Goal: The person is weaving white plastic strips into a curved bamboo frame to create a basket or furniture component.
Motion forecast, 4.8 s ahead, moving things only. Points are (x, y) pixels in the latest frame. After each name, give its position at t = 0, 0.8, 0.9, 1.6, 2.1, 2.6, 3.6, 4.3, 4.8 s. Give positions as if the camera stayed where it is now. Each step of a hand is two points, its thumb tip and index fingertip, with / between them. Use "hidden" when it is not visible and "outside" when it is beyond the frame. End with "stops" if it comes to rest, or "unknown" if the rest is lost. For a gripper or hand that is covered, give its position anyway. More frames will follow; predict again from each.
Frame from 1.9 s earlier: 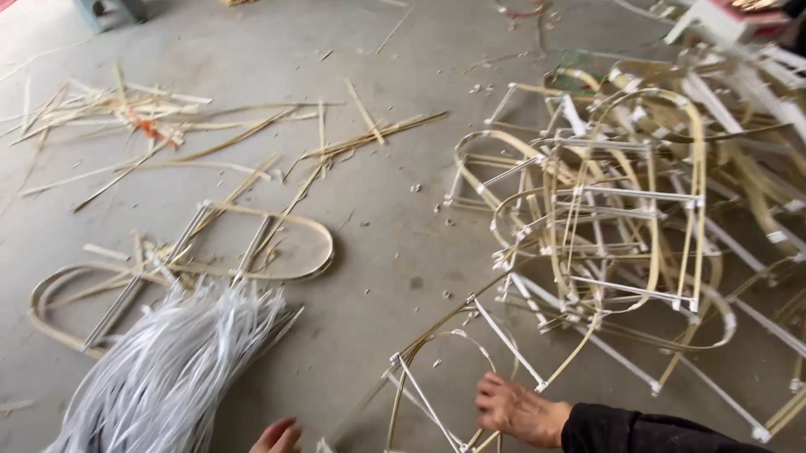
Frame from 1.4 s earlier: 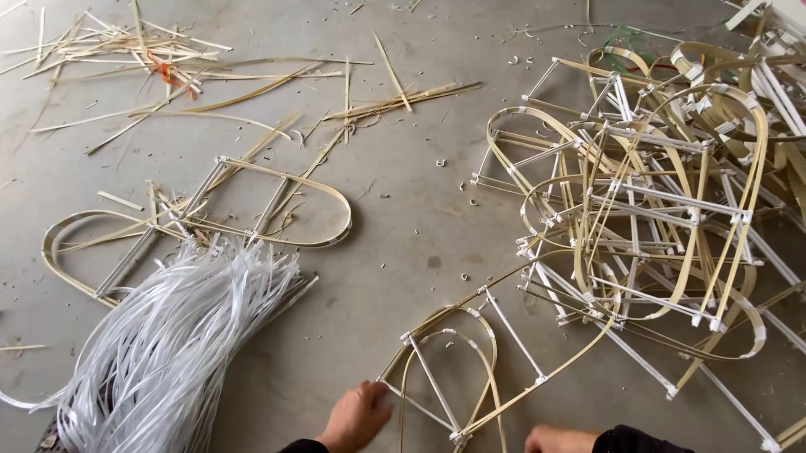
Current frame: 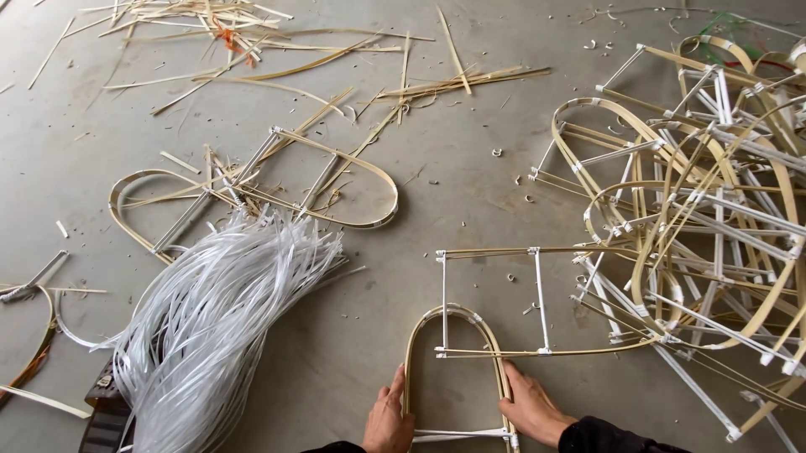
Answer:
U-shaped bamboo frame with white crossbars: (544, 299) (544, 299) (544, 299) (488, 348) (472, 377) (467, 405) (460, 411) (460, 413) (461, 400)
left hand: (401, 418)/(399, 363) (411, 428)/(401, 372) (414, 428)/(395, 376) (366, 301)/(378, 308) (417, 357)/(417, 328) (407, 405)/(397, 352) (402, 405)/(401, 354) (402, 407)/(395, 356) (410, 400)/(390, 350)
right hand: (505, 401)/(507, 360) (504, 405)/(513, 364) (501, 396)/(521, 363) (529, 380)/(518, 394) (513, 405)/(515, 385) (517, 392)/(519, 365) (509, 398)/(514, 365) (506, 401)/(514, 361) (504, 387)/(520, 352)

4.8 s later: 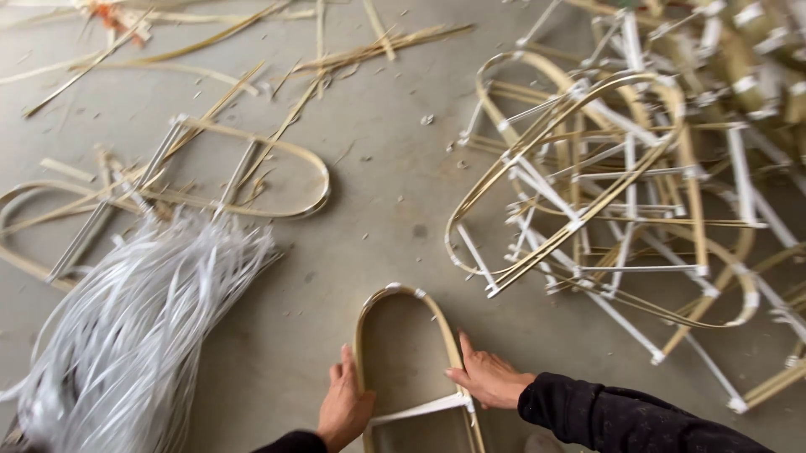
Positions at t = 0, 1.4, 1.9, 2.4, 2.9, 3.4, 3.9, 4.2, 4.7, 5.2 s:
U-shaped bamboo frame with white crossbars: (416, 388) (422, 433) (422, 433) hidden hidden hidden hidden hidden hidden hidden
U-shaped bamboo frame with white crossbars: (582, 170) (463, 251) (432, 290) (422, 397) (422, 402) (420, 402) (419, 407) stops
left hand: (365, 396)/(340, 350) (374, 339)/(375, 312) (363, 389)/(356, 341) outside/(355, 412) outside/(356, 420) outside/(356, 416) (353, 377)/(345, 370) (349, 355)/(353, 359) (311, 409)/(307, 408) (255, 425)/(248, 389)
right hand: (456, 367)/(469, 329) (517, 320)/(510, 307) (504, 352)/(493, 304) (492, 445)/(487, 386) (495, 449)/(489, 390) (494, 444)/(488, 388) (463, 400)/(481, 342) (452, 381)/(469, 362) (462, 377)/(469, 376) (461, 379)/(468, 376)

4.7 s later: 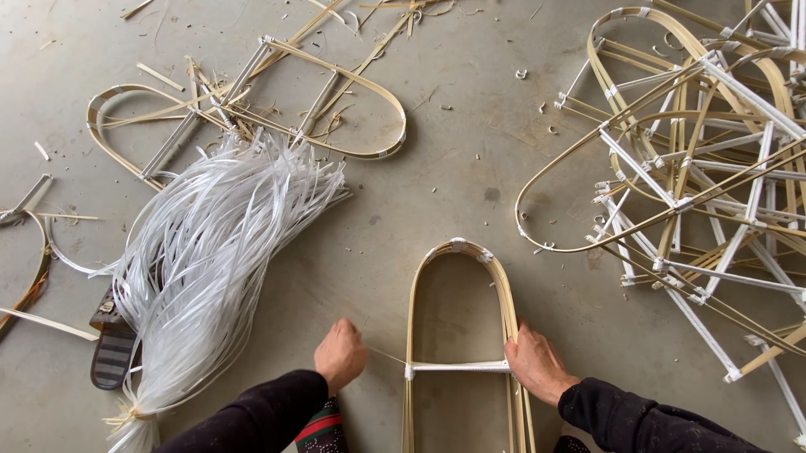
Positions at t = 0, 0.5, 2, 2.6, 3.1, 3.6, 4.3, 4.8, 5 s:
U-shaped bamboo frame with white crossbars: (462, 354) (460, 358) (466, 371) stops
U-shaped bamboo frame with white crossbars: (645, 167) (645, 167) (505, 231) (492, 278) (550, 172) (512, 148) (463, 137) (479, 148) (500, 156)
green-handled scissors: hidden hidden hidden hidden hidden outside outside (623, 448) (606, 356)
left hand: (359, 335)/(356, 334) (311, 338)/(307, 305) (437, 279)/(429, 224) (421, 318)/(414, 255) (487, 259)/(483, 240) (483, 216)/(472, 205) (461, 201)/(451, 191) (453, 213)/(445, 215) (461, 216)/(452, 215)
right hand: (512, 339)/(518, 340) (511, 340)/(517, 340) (644, 222)/(602, 221) (581, 302)/(569, 262) (667, 332)/(671, 294) outside outside outside (617, 392)/(626, 361)

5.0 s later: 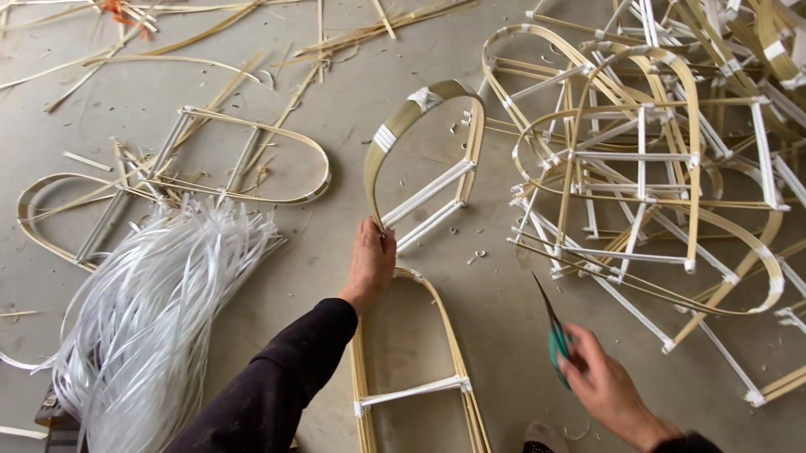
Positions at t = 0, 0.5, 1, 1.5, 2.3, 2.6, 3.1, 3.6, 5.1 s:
U-shaped bamboo frame with white crossbars: (426, 170) (428, 165) (428, 164) (423, 162) (363, 131) (391, 269) (395, 388) (398, 387) (404, 389)
U-shaped bamboo frame with white crossbars: (633, 157) (633, 157) (633, 157) (633, 157) (633, 157) (633, 157) (633, 157) (633, 157) (588, 96)
green-handled scissors: (557, 333) (429, 228) (407, 246) (417, 252) (559, 364) (547, 380) stops
left hand: (388, 230)/(381, 230) (394, 232)/(385, 227) (395, 232)/(385, 228) (392, 231)/(383, 226) (337, 202)/(325, 179) (339, 325)/(335, 285) (358, 437)/(333, 383) (360, 439)/(334, 390) (342, 307)/(317, 273)
right hand: (560, 363)/(565, 333) (425, 257)/(426, 209) (414, 268)/(406, 230) (427, 275)/(418, 236) (579, 403)/(568, 362) (563, 337)/(548, 317) (447, 340)/(455, 306) (458, 347)/(464, 317) (585, 240)/(569, 210)

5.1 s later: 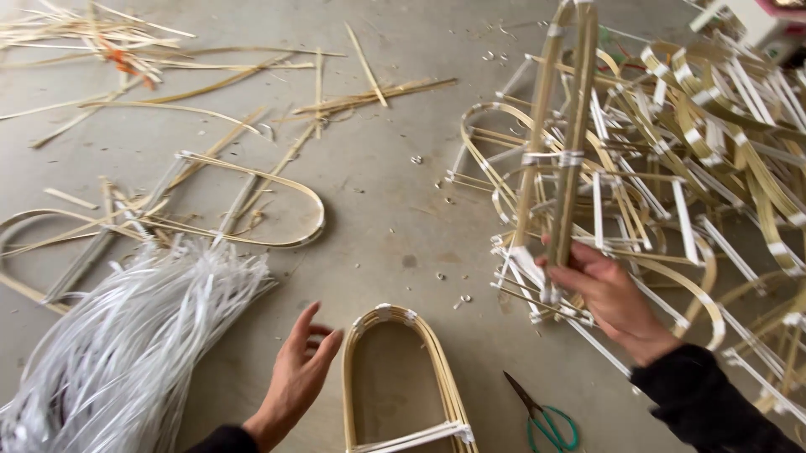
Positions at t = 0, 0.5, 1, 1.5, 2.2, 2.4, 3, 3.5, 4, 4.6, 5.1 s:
U-shaped bamboo frame with white crossbars: (554, 157) (436, 265) (433, 336) (410, 411) (402, 408) stops
U-shaped bamboo frame with white crossbars: (617, 211) (617, 211) (617, 211) (617, 211) (617, 211) (617, 211) (581, 229) (596, 162) (455, 313) (553, 227) (401, 199)
left hand: (341, 334)/(316, 302) (374, 312)/(375, 276) (372, 402)/(353, 322) outside/(337, 394) outside/(333, 397) outside/(325, 395) (326, 390)/(295, 359) (346, 333)/(343, 310) (386, 384)/(393, 344) (429, 285)/(431, 260) (355, 259)/(352, 250)
right hand: (557, 273)/(543, 249) (531, 396)/(502, 367) (493, 377)/(490, 304) (478, 440)/(469, 385) (465, 435)/(466, 376) (476, 385)/(486, 324) (597, 276)/(603, 249) (662, 224)/(649, 218) (522, 344)/(507, 301) (563, 262)/(560, 226) (548, 432)/(552, 399)

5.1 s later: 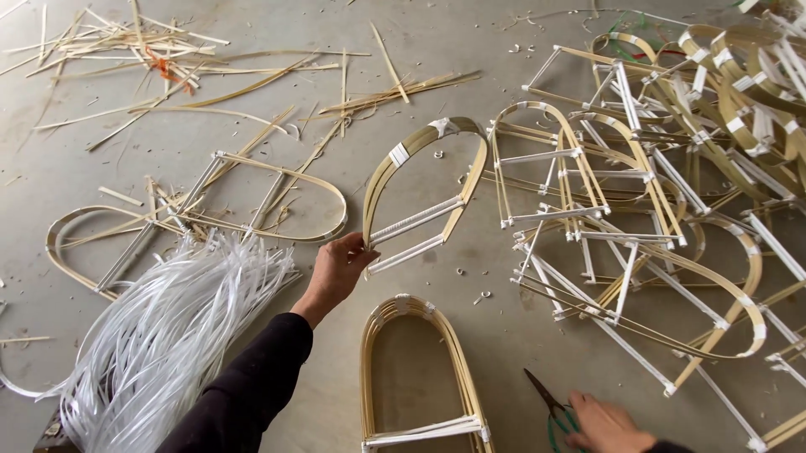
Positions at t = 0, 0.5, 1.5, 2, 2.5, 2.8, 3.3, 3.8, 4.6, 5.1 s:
U-shaped bamboo frame with white crossbars: (422, 195) (394, 213) (399, 209) (398, 208) (394, 207) (365, 155) (429, 334) (424, 408) (425, 407) (417, 405)
green-handled scissors: (557, 413) (554, 393) (434, 221) (434, 231) (474, 290) (528, 371) stops
left hand: (377, 254)/(374, 245) (365, 272)/(358, 268) (367, 271)/(359, 267) (366, 270)/(357, 267) (359, 265)/(351, 263) (329, 229)/(324, 222) (358, 377)/(368, 374) outside/(347, 394) outside/(350, 386) (365, 446)/(332, 390)
right hand: (570, 436)/(575, 403) (568, 419)/(570, 396) (449, 247)/(441, 213) (451, 252)/(445, 219) (487, 318)/(489, 286) (539, 395)/(541, 348) (533, 293)/(511, 261) (465, 373)/(468, 330) (464, 375)/(467, 327) (510, 332)/(514, 315)

